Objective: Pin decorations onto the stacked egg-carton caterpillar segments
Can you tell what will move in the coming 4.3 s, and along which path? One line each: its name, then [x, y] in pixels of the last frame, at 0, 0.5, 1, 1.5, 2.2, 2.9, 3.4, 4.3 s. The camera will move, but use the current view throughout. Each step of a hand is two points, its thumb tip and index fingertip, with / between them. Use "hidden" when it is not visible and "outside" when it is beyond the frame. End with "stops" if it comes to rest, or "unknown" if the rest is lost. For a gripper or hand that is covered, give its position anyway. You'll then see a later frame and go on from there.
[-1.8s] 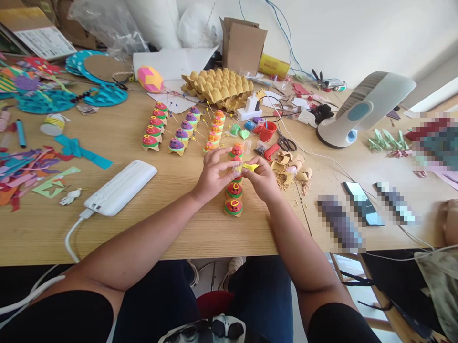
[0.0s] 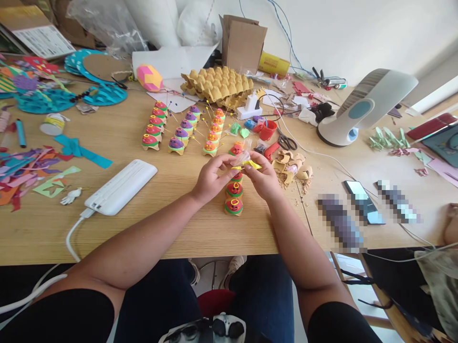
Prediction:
lump of yellow clay: [253, 165] [255, 168] [259, 167] [261, 166] [261, 167] [262, 167] stops
small strip of yellow clay: [237, 168] [236, 168] [235, 166] [240, 174] [240, 175] [241, 176] [241, 176] [226, 157]
left hand: [238, 170]/[236, 160] [239, 170]/[235, 169] [237, 167]/[238, 160] [242, 176]/[245, 172] [243, 177]/[246, 169] [243, 179]/[245, 170] [244, 179]/[246, 170] [226, 159]/[227, 154]
right hand: [245, 165]/[245, 153] [243, 166]/[241, 162] [245, 164]/[246, 162] [248, 161]/[250, 164] [245, 164]/[247, 165] [249, 161]/[249, 167] [254, 158]/[253, 160] [256, 165]/[257, 164]

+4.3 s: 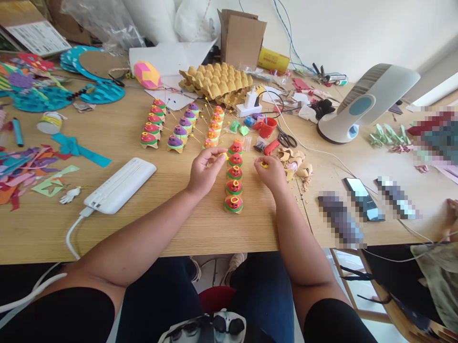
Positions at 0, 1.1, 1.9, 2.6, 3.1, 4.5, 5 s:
small strip of yellow clay: [225, 155] [236, 170] hidden hidden [238, 171] hidden hidden
left hand: [226, 157]/[226, 152] [240, 171]/[244, 162] [238, 168]/[240, 158] [240, 170]/[242, 168] [242, 172]/[242, 167] [240, 175]/[242, 172] [240, 176]/[243, 171]
right hand: [255, 162]/[256, 161] [238, 167]/[234, 167] [252, 155]/[256, 167] [239, 167]/[237, 176] [239, 169]/[239, 172] [237, 173]/[236, 176] [237, 173]/[238, 179]

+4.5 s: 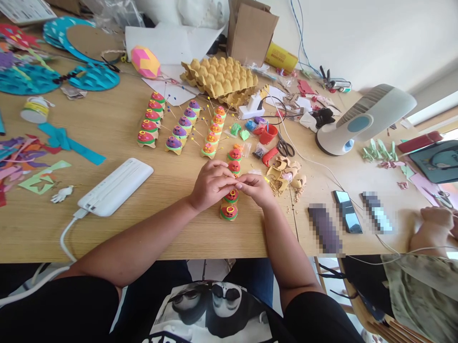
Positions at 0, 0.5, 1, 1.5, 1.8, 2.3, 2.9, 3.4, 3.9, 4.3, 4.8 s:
left hand: [237, 186]/[240, 183] [238, 186]/[241, 183] [237, 186]/[239, 183] [237, 187]/[238, 184] [234, 178]/[234, 177] [234, 178]/[237, 174] [235, 181]/[239, 174] [236, 181]/[237, 177] [225, 169]/[228, 163] stops
right hand: [235, 185]/[233, 185] [235, 185]/[235, 188] [234, 185]/[237, 188] [235, 186]/[237, 189] [247, 171]/[245, 175] [251, 167]/[243, 167] [237, 180]/[236, 183] [236, 180]/[233, 182] [246, 172]/[242, 184] [244, 174]/[241, 180] [249, 169]/[246, 183]

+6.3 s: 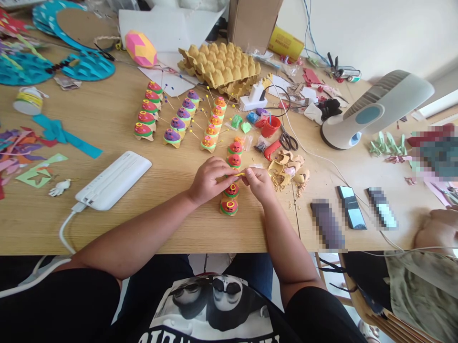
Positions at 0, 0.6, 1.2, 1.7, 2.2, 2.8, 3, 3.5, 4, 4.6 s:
small strip of yellow clay: [240, 174] [239, 170] [238, 171] [238, 169] [239, 170] [238, 166] [238, 166] [237, 167] [238, 167] [240, 163]
left hand: [238, 177]/[239, 174] [234, 171]/[235, 170] [232, 169]/[231, 171] [232, 169]/[232, 168] [232, 167]/[230, 170] [232, 167]/[232, 165] [231, 166]/[231, 165] [228, 164]/[229, 167] [227, 162]/[227, 167] [229, 166]/[228, 163]
right hand: [245, 167]/[242, 185] [246, 165]/[239, 179] [244, 166]/[240, 181] [242, 168]/[242, 173] [247, 164]/[242, 179] [242, 167]/[246, 169] [244, 166]/[246, 170] [245, 164]/[246, 172] [248, 162]/[247, 175] [248, 164]/[251, 164]

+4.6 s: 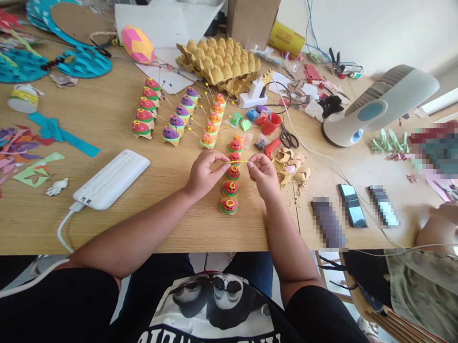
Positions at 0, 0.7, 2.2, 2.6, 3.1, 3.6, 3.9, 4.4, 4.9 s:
red and green egg-carton caterpillar: [232, 173] [232, 173] [232, 173] [232, 173] [232, 174] [231, 185] stops
left hand: [229, 164]/[228, 161] [238, 175]/[237, 170] [236, 171]/[234, 171] [237, 171]/[235, 167] [225, 160]/[232, 154] [227, 162]/[234, 159] [229, 163]/[232, 160] [230, 162]/[234, 157] [232, 163]/[228, 154]
right hand: [248, 162]/[251, 162] [240, 170]/[243, 169] [245, 164]/[245, 172] [244, 164]/[245, 170] [257, 156]/[254, 161] [256, 157]/[255, 161] [250, 159]/[250, 163] [243, 163]/[243, 164] [236, 169]/[235, 169]

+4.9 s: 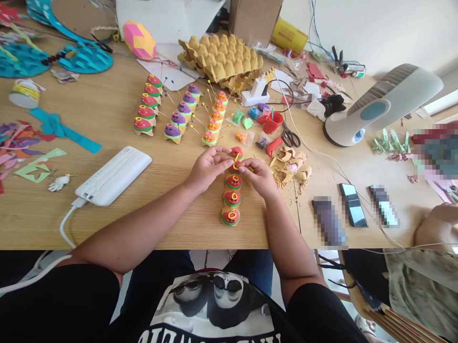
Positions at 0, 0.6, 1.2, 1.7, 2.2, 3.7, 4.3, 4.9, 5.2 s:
left hand: [234, 161]/[230, 152] [233, 162]/[233, 155] [233, 161]/[236, 157] [234, 160]/[236, 157] [233, 160]/[237, 158] [233, 160]/[240, 152] [233, 159]/[239, 156] [232, 158]/[236, 158] [231, 158]/[235, 159]
right hand: [238, 167]/[237, 168] [241, 161]/[240, 162] [242, 159]/[242, 156] [244, 157]/[244, 157] [243, 159]/[243, 158] stops

